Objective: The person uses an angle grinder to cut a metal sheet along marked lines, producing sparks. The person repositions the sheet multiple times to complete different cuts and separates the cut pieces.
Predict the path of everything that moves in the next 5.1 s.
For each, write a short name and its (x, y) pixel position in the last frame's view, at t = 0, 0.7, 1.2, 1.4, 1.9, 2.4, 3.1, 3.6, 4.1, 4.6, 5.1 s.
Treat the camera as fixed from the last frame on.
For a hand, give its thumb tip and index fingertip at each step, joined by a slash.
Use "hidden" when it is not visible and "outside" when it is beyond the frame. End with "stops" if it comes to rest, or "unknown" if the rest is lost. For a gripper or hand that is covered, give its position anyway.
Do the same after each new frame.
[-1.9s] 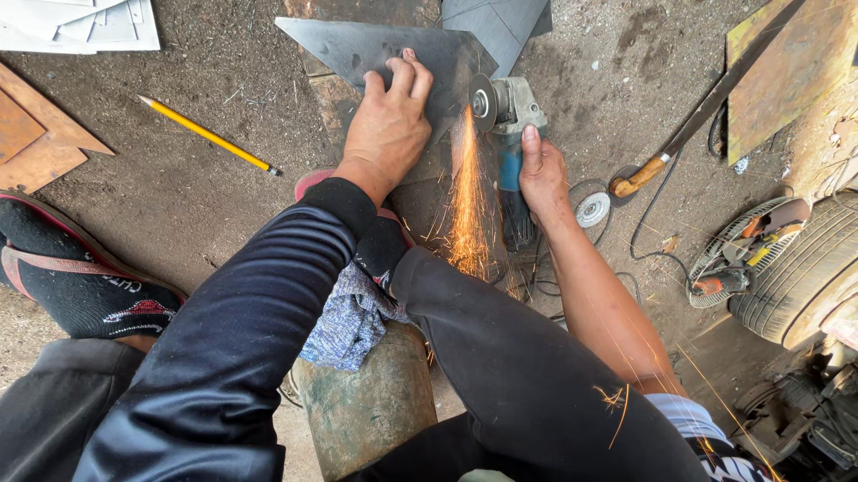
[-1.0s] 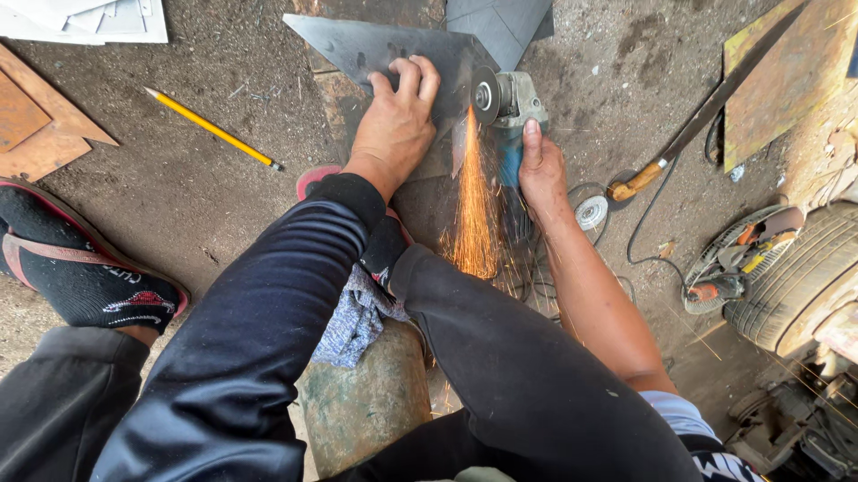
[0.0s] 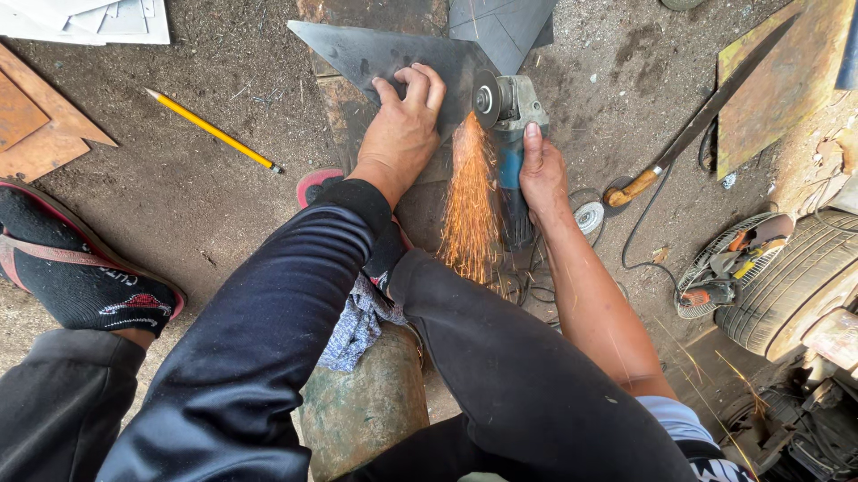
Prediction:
blue and gray angle grinder: (511, 149) (511, 146) (512, 145) (511, 144) (511, 142) (512, 138) (512, 131) (512, 128) (514, 122) stops
right hand: (532, 127)/(512, 148) (533, 124)/(513, 151) (532, 121)/(514, 151) (534, 122)/(513, 150) (533, 117)/(516, 145) (534, 113)/(516, 143) (534, 106)/(517, 138) (536, 103)/(518, 135) (536, 96)/(521, 133) (536, 90)/(518, 127) (535, 87)/(518, 128)

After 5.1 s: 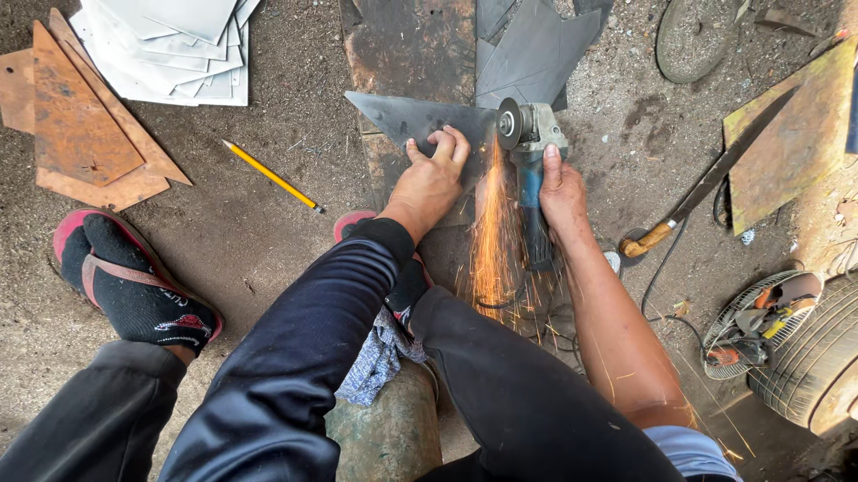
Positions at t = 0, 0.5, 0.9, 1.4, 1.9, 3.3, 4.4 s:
blue and gray angle grinder: (532, 173) (531, 171) (530, 173) (546, 196) (542, 226) (534, 218) (535, 215)
pointed gray metal sheet: (434, 127) (436, 127) (437, 127) (441, 144) (454, 162) (443, 152) (442, 156)
left hand: (442, 170)/(441, 144) (445, 172)/(442, 145) (446, 171)/(442, 147) (427, 171)/(429, 110) (435, 208)/(423, 155) (452, 195)/(451, 156) (476, 208)/(460, 157)
right hand: (551, 149)/(536, 182) (551, 146)/(538, 176) (548, 147)/(541, 173) (578, 174)/(540, 192) (569, 210)/(536, 227) (550, 204)/(542, 218) (551, 197)/(546, 212)

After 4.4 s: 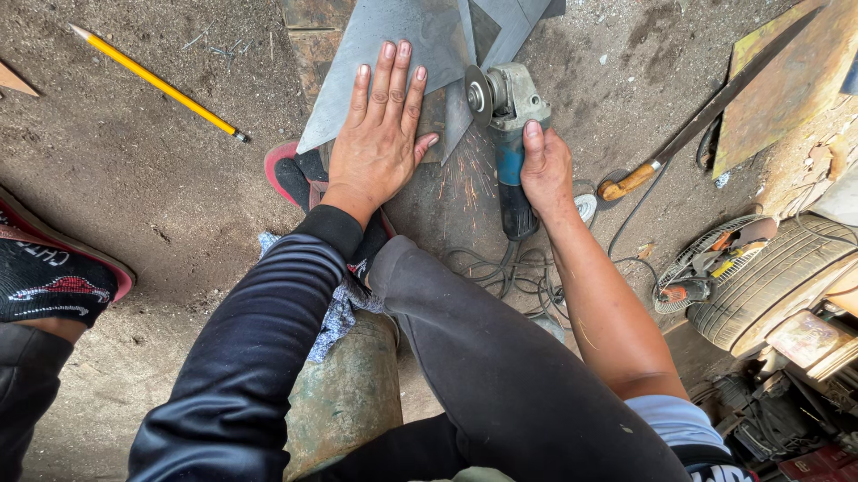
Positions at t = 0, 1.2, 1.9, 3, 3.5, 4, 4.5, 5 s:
blue and gray angle grinder: (511, 146) (511, 135) (512, 127) (510, 124) (511, 142) stops
pointed gray metal sheet: (395, 60) (393, 46) stops
left hand: (439, 134)/(420, 62) (442, 170)/(417, 62) (431, 168)/(417, 62) stops
right hand: (532, 123)/(523, 143) (532, 110)/(526, 137) (533, 104)/(524, 133) (533, 101)/(517, 128) (536, 118)/(518, 141) stops

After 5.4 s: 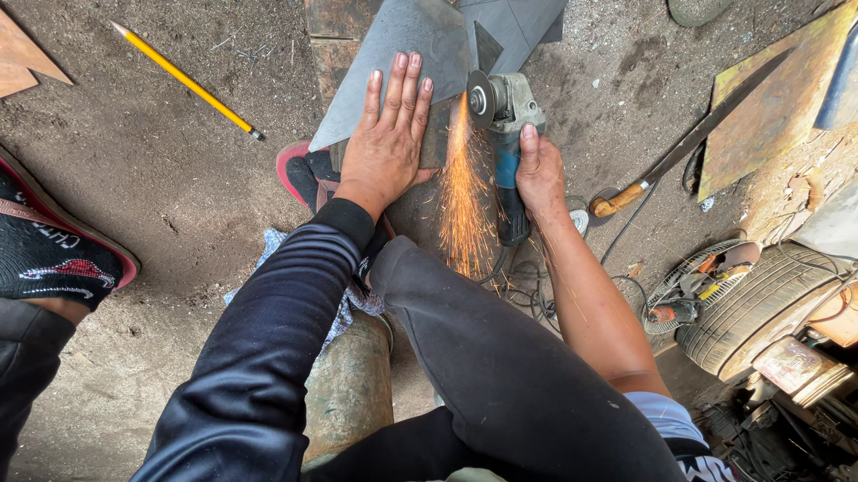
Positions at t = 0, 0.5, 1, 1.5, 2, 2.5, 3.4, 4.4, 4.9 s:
blue and gray angle grinder: (508, 149) (509, 145) (507, 143) (509, 136) (509, 130) stops
right hand: (529, 128)/(517, 156) (529, 124)/(513, 149) (528, 122)/(513, 146) (530, 114)/(514, 141) (532, 108)/(515, 133) (532, 108)/(520, 137) (532, 107)/(520, 141) (531, 104)/(509, 134) (530, 101)/(508, 125)

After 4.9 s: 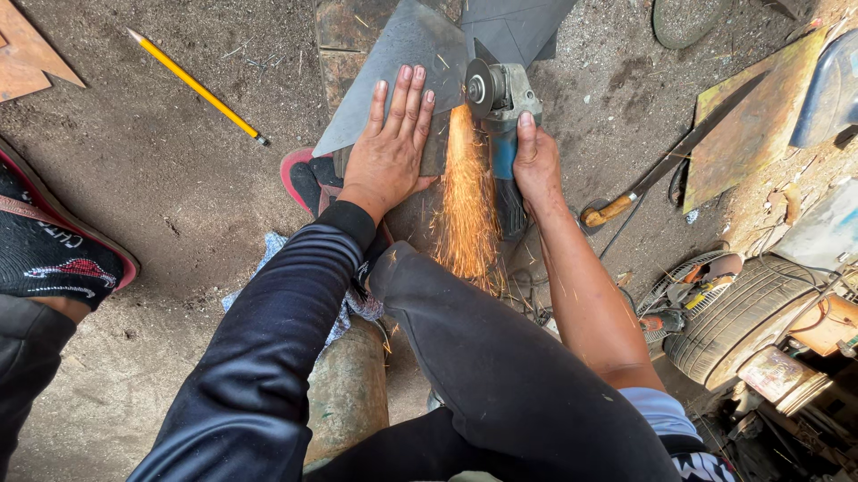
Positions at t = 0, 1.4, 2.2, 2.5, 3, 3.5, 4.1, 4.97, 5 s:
blue and gray angle grinder: (505, 138) (506, 130) (506, 126) (506, 122) (508, 119) stops
right hand: (527, 115)/(505, 137) (529, 106)/(507, 134) (530, 102)/(505, 127) (531, 97)/(504, 120) (532, 95)/(506, 119) (534, 92)/(505, 112) (533, 94)/(506, 116) (530, 86)/(507, 112) (531, 87)/(507, 112)

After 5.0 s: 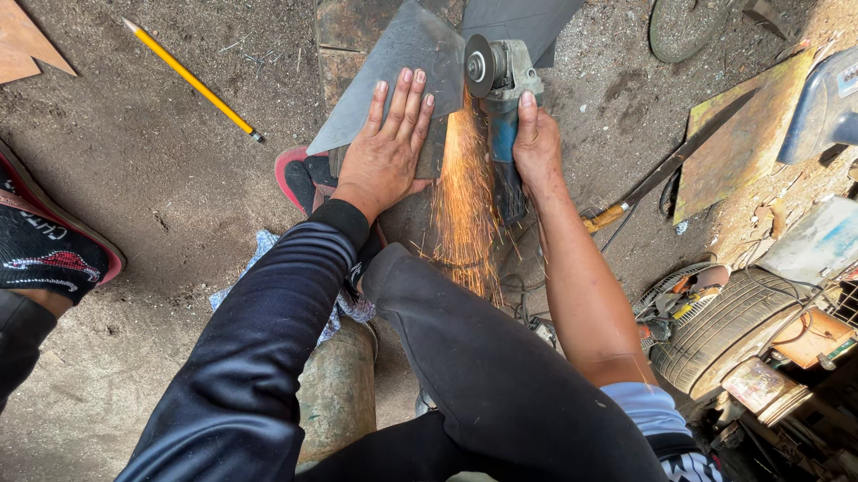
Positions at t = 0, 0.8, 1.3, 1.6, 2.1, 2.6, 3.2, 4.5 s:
blue and gray angle grinder: (504, 120) (501, 121) (512, 126) (508, 175) (494, 187) (509, 200) (527, 213) (528, 214)
pointed gray metal sheet: (404, 70) (403, 69) (401, 76) (403, 77) (387, 54) outside outside outside
left hand: (431, 184)/(429, 92) (431, 184)/(429, 93) (418, 194)/(400, 147) (325, 164)/(320, 165) (248, 96)/(257, 104) outside outside (349, 32)/(354, 48)
right hand: (528, 94)/(504, 118) (522, 96)/(507, 128) (555, 102)/(507, 111) (550, 164)/(502, 164) (535, 173)/(491, 171) (549, 186)/(510, 180) (566, 204)/(521, 202) (572, 212)/(525, 200)

